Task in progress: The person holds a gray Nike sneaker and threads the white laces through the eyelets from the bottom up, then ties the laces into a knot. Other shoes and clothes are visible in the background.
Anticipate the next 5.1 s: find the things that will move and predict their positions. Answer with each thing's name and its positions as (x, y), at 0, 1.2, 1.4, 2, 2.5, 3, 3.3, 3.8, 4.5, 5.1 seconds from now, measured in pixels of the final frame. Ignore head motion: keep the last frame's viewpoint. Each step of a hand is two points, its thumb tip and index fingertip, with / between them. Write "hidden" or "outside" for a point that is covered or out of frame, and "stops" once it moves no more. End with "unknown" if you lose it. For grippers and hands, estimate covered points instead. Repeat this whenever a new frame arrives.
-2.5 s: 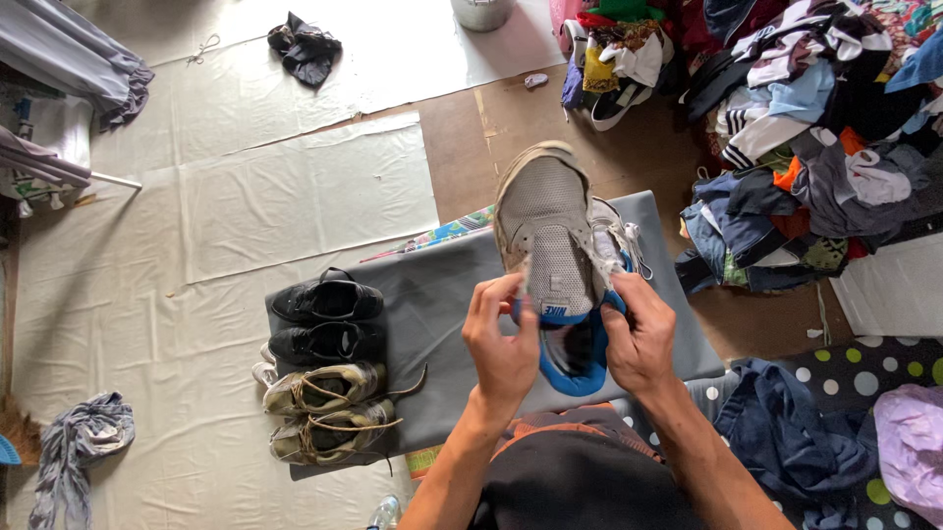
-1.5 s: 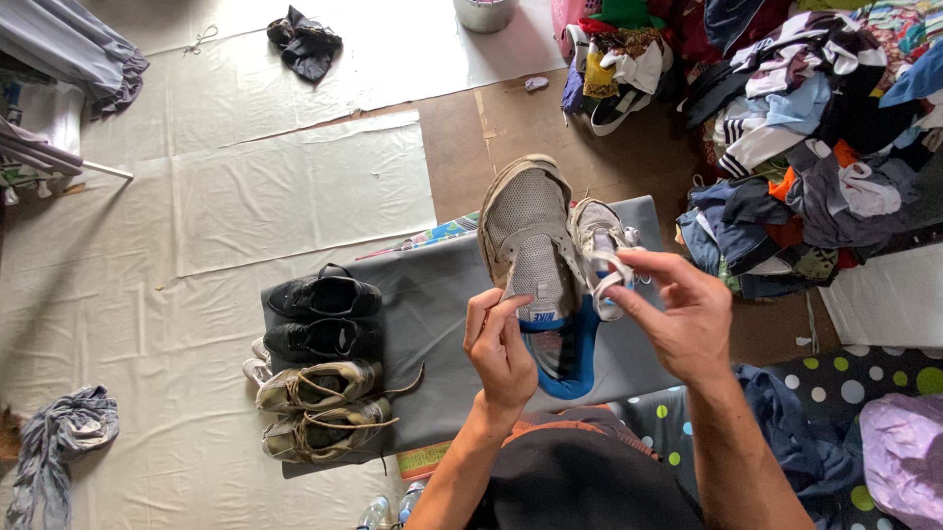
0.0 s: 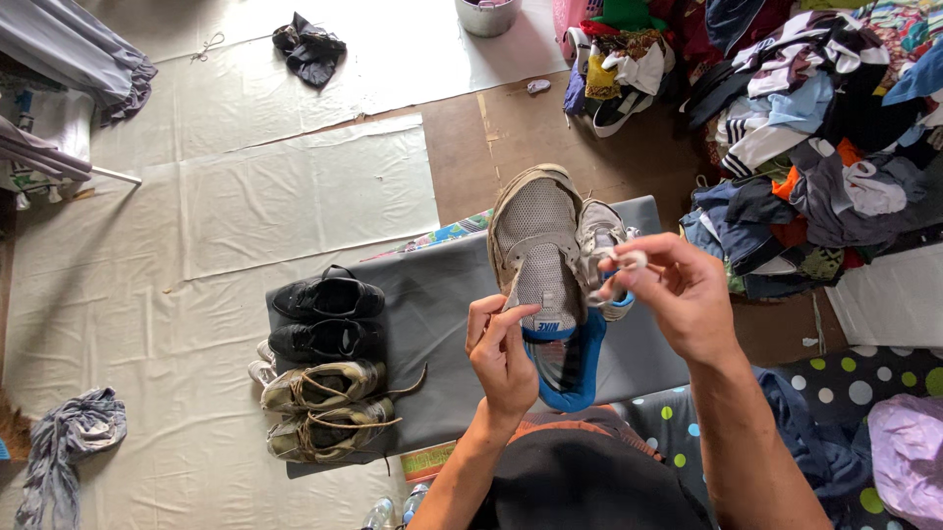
white shoelace: (613, 269) (598, 261) (622, 237) (584, 267) (555, 264) (542, 264) (581, 262) (589, 276) (576, 271) (569, 256)
right hand: (626, 277)/(621, 254) (618, 261)/(601, 225) (656, 299)/(654, 246) (604, 284)/(587, 236) (583, 288)/(589, 261) (556, 275)/(559, 261) (596, 253)/(580, 241) (595, 257)/(582, 233) (574, 258)/(572, 249) (580, 262)/(569, 238)

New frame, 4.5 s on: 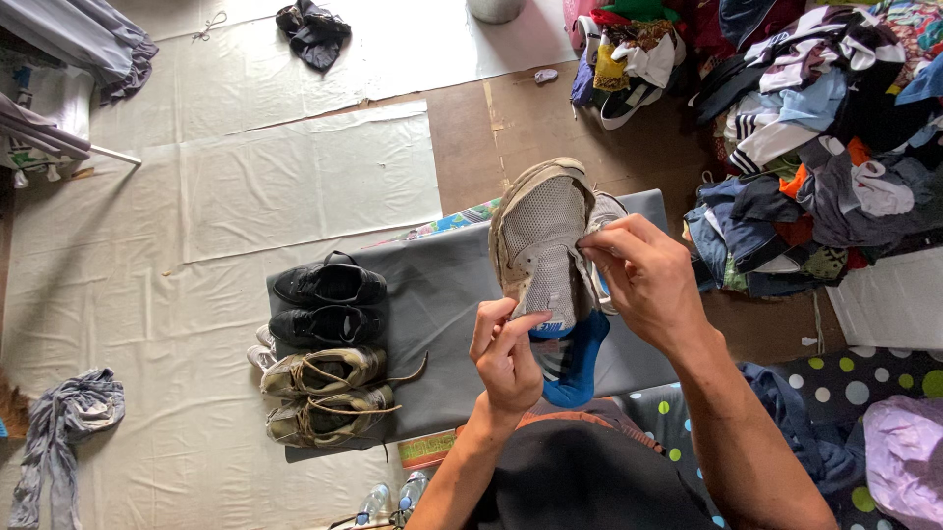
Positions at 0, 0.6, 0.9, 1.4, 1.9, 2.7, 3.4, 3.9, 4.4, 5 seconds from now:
gray Nike sneaker with blue collar: (550, 280) (552, 272) (555, 275) (558, 276) (562, 278) (571, 277) (574, 286) (560, 287) (552, 280) (554, 280)
white shoelace: (586, 262) (580, 247) (573, 260) (569, 267) (550, 284) (552, 270) (547, 270) (549, 271) (609, 262) (598, 259)
left hand: (527, 317)/(545, 313) (529, 304)/(541, 291) (567, 281)/(552, 266) (559, 280)/(550, 275) (545, 298)/(536, 293) (568, 296)/(564, 284) (542, 295)/(540, 274) (535, 292)/(532, 275) (523, 290)/(522, 265) (527, 292)/(526, 268)
right hand: (586, 249)/(583, 240) (590, 254)/(580, 229) (585, 265)/(575, 238) (578, 278)/(578, 235) (595, 270)/(599, 239) (610, 261)/(612, 240) (595, 278)/(577, 242) (590, 276)/(579, 241) (682, 228)/(666, 220) (614, 246)/(632, 222)

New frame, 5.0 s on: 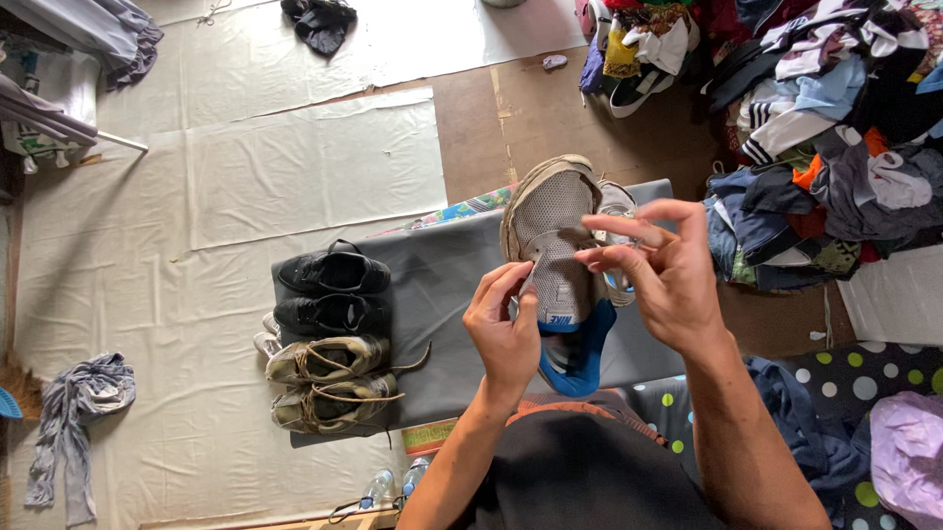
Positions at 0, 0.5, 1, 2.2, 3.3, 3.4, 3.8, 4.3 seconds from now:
gray Nike sneaker with blue collar: (557, 274) (554, 271) (557, 272) (563, 266) (573, 267) (574, 267) (577, 279) (564, 275)
white shoelace: (601, 253) (603, 264) (636, 258) (558, 257) (576, 257) (574, 259) (563, 282) (540, 275)
left hand: (529, 286)/(529, 262) (525, 283)/(525, 261) (529, 284)/(529, 261) (545, 290)/(541, 268) (556, 298)/(554, 259) (555, 299)/(552, 256) (545, 289)/(546, 254) (521, 266)/(519, 259)
right hand: (617, 239)/(636, 215) (665, 235)/(642, 226) (713, 237)/(726, 236) (557, 257)/(570, 246) (577, 263)/(607, 265) (576, 265)/(605, 268) (597, 285)/(630, 258) (602, 274)/(607, 265)

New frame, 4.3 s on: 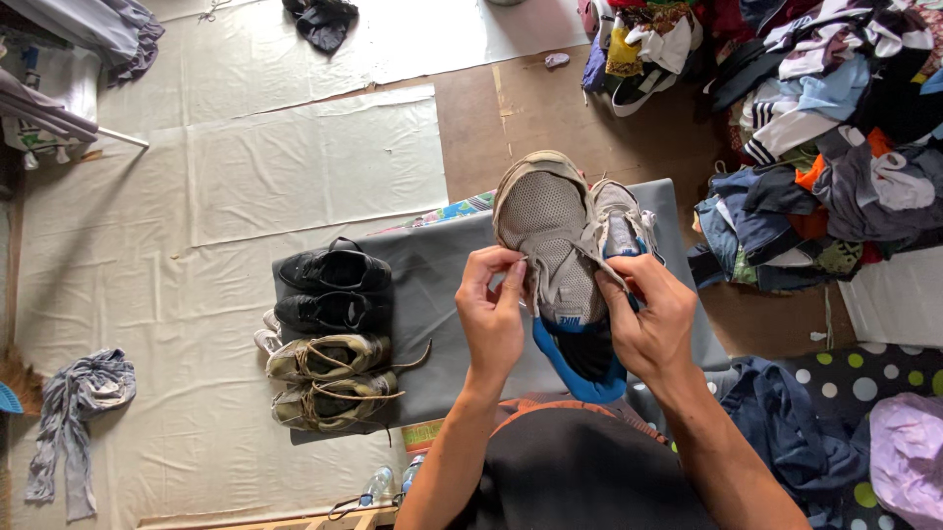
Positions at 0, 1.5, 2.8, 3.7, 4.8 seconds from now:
gray Nike sneaker with blue collar: (563, 274) (566, 278) (580, 264) stops
white shoelace: (539, 274) (541, 277) (534, 256) (536, 261) (558, 249)
left hand: (520, 264)/(518, 258) (533, 269)/(532, 285) (522, 270)/(518, 272) (516, 267)/(520, 280) (549, 253)/(534, 262)
right hand: (601, 273)/(606, 264) (605, 275)/(609, 270) (628, 266)/(632, 255) (636, 251)/(637, 251) (622, 268)/(625, 263)

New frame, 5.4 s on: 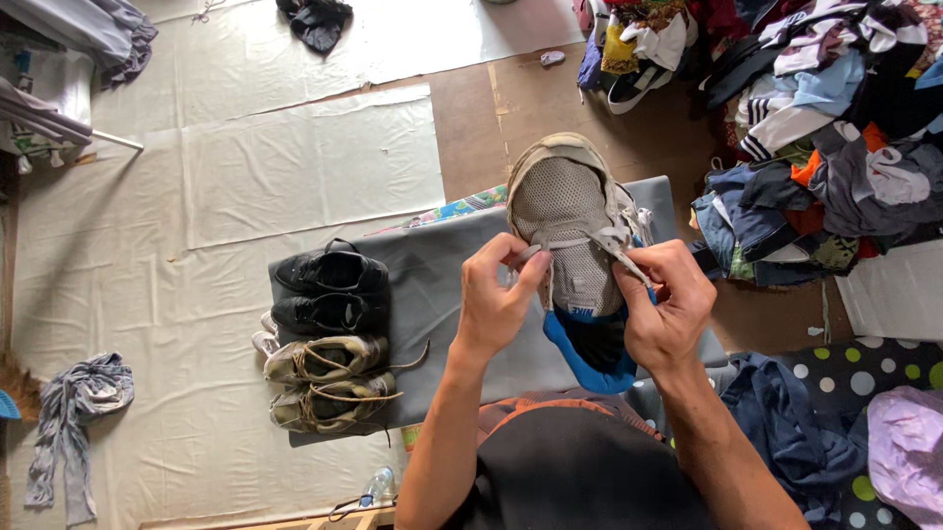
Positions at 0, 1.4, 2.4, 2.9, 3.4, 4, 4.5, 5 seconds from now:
gray Nike sneaker with blue collar: (575, 261) (560, 261) (539, 233) (559, 242) (557, 258) (573, 257) (602, 247) (583, 239)
white shoelace: (548, 247) (589, 234) (530, 211) (531, 227) (536, 246) (532, 247) (559, 240) (541, 223)
left hand: (539, 259)/(529, 269) (535, 282)/(494, 213) (525, 250)/(470, 194) (530, 236)/(519, 229) (535, 252)/(517, 254) (540, 253)/(529, 252) (541, 249)/(538, 260) (584, 278)/(535, 250)
right hand: (620, 264)/(624, 258) (617, 227)/(620, 225) (582, 247)/(591, 242) (603, 241)/(606, 242) (605, 255)/(603, 254) (624, 252)/(621, 252) (660, 245)/(654, 243) (630, 250)/(629, 248)

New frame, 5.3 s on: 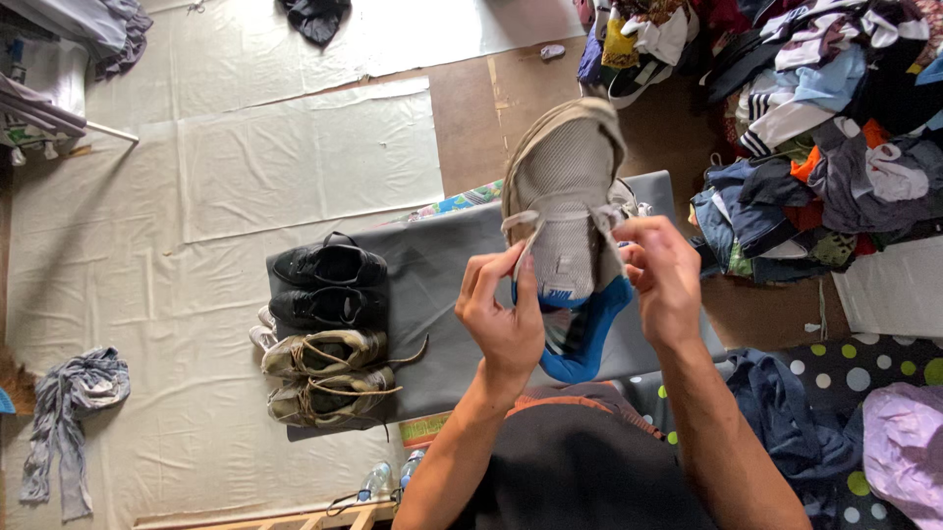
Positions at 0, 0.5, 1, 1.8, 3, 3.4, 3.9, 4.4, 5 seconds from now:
gray Nike sneaker with blue collar: (567, 238) (557, 253) (531, 254) (518, 267) (565, 269) (586, 266) (589, 266) (580, 260) (576, 257)
white shoelace: (597, 212) (591, 231) (613, 217) (633, 253) (546, 244) (561, 234) (563, 241) (554, 235) (570, 240)
left hand: (528, 257)/(522, 244) (520, 271)/(514, 260) (496, 273)/(492, 265) (487, 280)/(486, 275) (528, 270)/(533, 247) (556, 268)/(561, 242) (569, 274)/(569, 246) (560, 275)/(557, 239) (547, 259)/(546, 252)
right hand: (645, 233)/(618, 231) (641, 232)/(637, 232) (686, 217)/(680, 191) (727, 211)/(744, 164) (575, 251)/(562, 234) (583, 252)/(584, 240) (587, 252)/(589, 245) (579, 257)/(576, 234) (623, 272)/(625, 211)

